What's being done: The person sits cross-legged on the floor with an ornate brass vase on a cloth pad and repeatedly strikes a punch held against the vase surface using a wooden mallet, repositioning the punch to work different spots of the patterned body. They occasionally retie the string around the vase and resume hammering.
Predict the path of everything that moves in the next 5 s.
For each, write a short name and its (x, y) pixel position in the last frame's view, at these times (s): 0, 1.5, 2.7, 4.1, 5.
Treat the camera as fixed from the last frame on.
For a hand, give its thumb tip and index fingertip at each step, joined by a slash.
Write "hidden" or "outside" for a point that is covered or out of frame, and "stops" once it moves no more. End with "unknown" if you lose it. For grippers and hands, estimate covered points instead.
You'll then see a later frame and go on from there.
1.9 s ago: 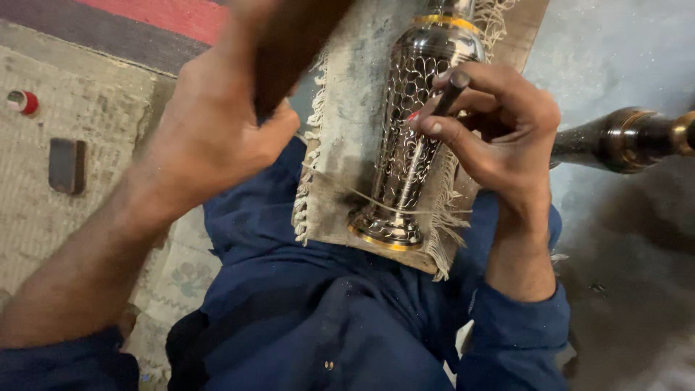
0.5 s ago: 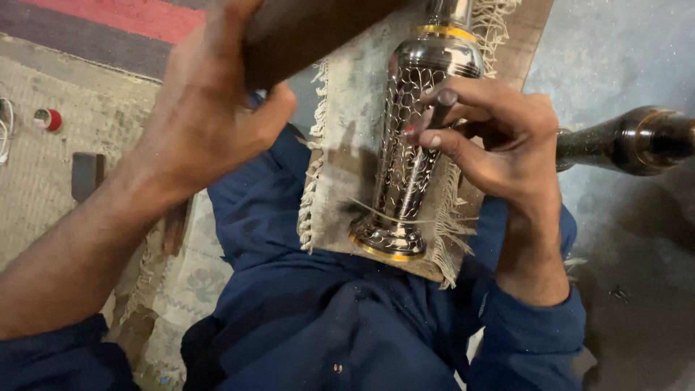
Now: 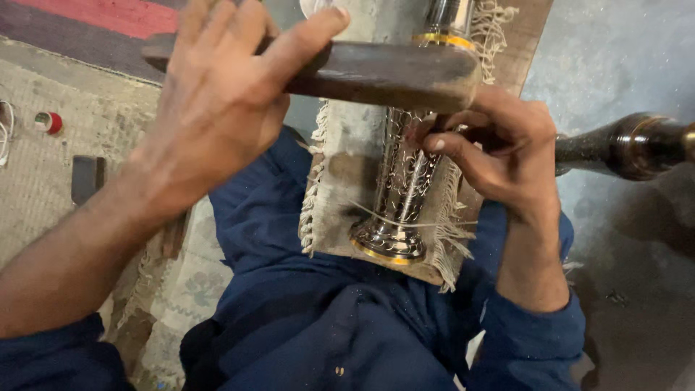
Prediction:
wooden mallet: (326, 70) (279, 85) (295, 139) stops
metal punch with red tip: (431, 125) (526, 148) (490, 287) (532, 290) (532, 290)
engraved brass vase: (413, 141) (413, 141) (428, 118) (436, 123) (436, 123)
wooden board with fringed cloth pad: (364, 136) (364, 136) (364, 136) (364, 136) (369, 95)
left hand: (279, 84)/(311, 29) (290, 125)/(282, 75) (420, 271)/(436, 271) (363, 86)/(361, 23) (384, 69)/(396, 73)
right hand: (429, 139)/(436, 107) (519, 132)/(532, 110) (464, 263)/(495, 246) (550, 357)/(558, 351) (427, 113)/(433, 94)

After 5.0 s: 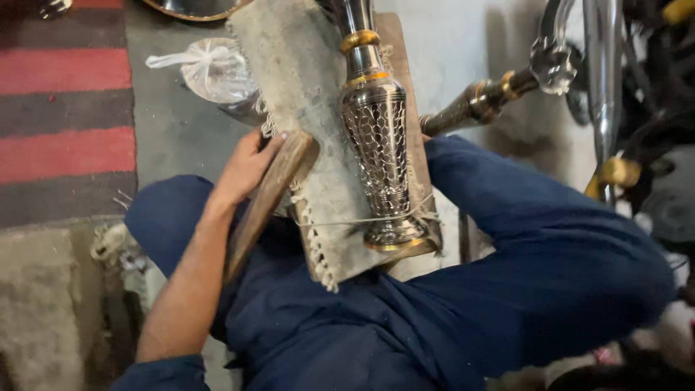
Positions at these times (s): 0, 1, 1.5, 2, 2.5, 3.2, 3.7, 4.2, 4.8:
wooden mallet: (266, 201) (266, 201) (263, 201) (244, 184) (274, 167) (276, 167) (274, 149) (275, 142) (280, 135)
metal punch with red tip: (464, 234) (438, 97) (352, 98) (338, 100) (326, 103) (331, 108) (332, 113) (334, 114) (344, 110)
engraved brass vase: (378, 136) (376, 125) (382, 151) stops
wooden board with fringed cloth pad: (326, 136) (344, 160) stops
left hand: (300, 115)/(304, 116) (369, 234)/(410, 216) (308, 209)/(289, 160) (273, 227)/(241, 194) (274, 214)/(247, 158) (256, 197)/(259, 141) (240, 189)/(261, 130) (250, 190)/(256, 130) (254, 182)/(262, 120)
right hand: (350, 136)/(345, 120) (446, 116)/(443, 91) (373, 127)/(355, 96) (364, 127)/(344, 98) (358, 135)/(341, 105) (359, 137)/(339, 108) (361, 140)/(344, 113) (362, 140)/(344, 114) (368, 133)/(346, 106)

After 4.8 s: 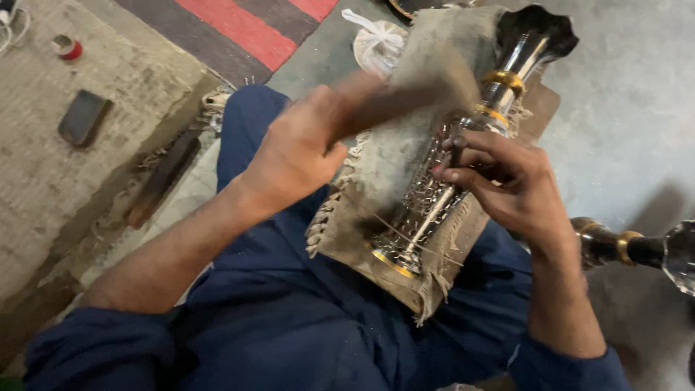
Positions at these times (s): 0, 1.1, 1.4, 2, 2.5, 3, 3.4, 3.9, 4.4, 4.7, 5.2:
wooden mallet: (380, 106) (355, 113) (312, 110) (356, 110) (371, 115) (364, 87) (374, 93) (389, 105) (379, 108) (351, 89) (320, 101)
metal punch with red tip: (454, 157) (452, 148) (467, 150) (458, 142) (457, 146) (457, 145) (456, 146) (457, 150) (464, 142) (454, 139) (496, 146)
left hand: (334, 132)/(376, 82) (320, 139)/(350, 85) (350, 165)/(344, 96) (327, 152)/(338, 92) (340, 139)/(367, 79) (339, 131)/(350, 64) (341, 123)/(352, 63) (336, 130)/(365, 81) (337, 137)/(369, 75) (344, 136)/(360, 76) (317, 147)/(320, 98)
right hand: (451, 173)/(452, 136) (458, 165)/(464, 131) (468, 171)/(475, 130) (448, 161)/(457, 123) (448, 165)/(459, 127) (448, 166)/(457, 127) (447, 169)/(453, 134) (449, 167)/(455, 131) (458, 161)/(464, 117) (451, 158)/(455, 120) (474, 158)/(483, 130)

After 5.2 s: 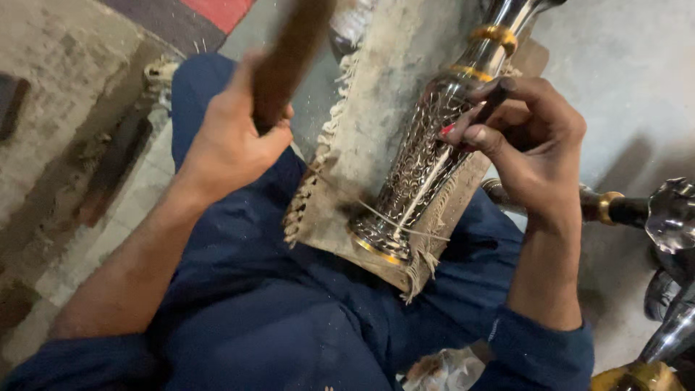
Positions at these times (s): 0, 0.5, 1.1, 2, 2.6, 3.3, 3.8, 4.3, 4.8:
wooden mallet: (285, 67) (306, 76) (335, 72) (331, 90) (334, 96) (348, 81) (330, 95) (294, 96) (295, 115)
metal punch with red tip: (482, 112) (440, 120) (432, 115) (429, 129) (428, 134) (437, 116) (428, 127) (417, 136) (456, 185)
left hand: (286, 122)/(284, 65) (291, 127)/(286, 65) (297, 123)/(324, 55) (282, 104)/(321, 40) (284, 100)/(321, 46) (304, 117)/(337, 49) (282, 118)/(301, 67) (262, 122)/(295, 59) (286, 123)/(283, 122)
right hand: (459, 126)/(468, 94) (431, 140)/(440, 102) (419, 137)/(433, 95) (427, 144)/(430, 105) (427, 143)/(425, 112) (434, 138)/(434, 103) (433, 141)/(429, 103) (428, 151)/(421, 113) (422, 170)/(465, 161)

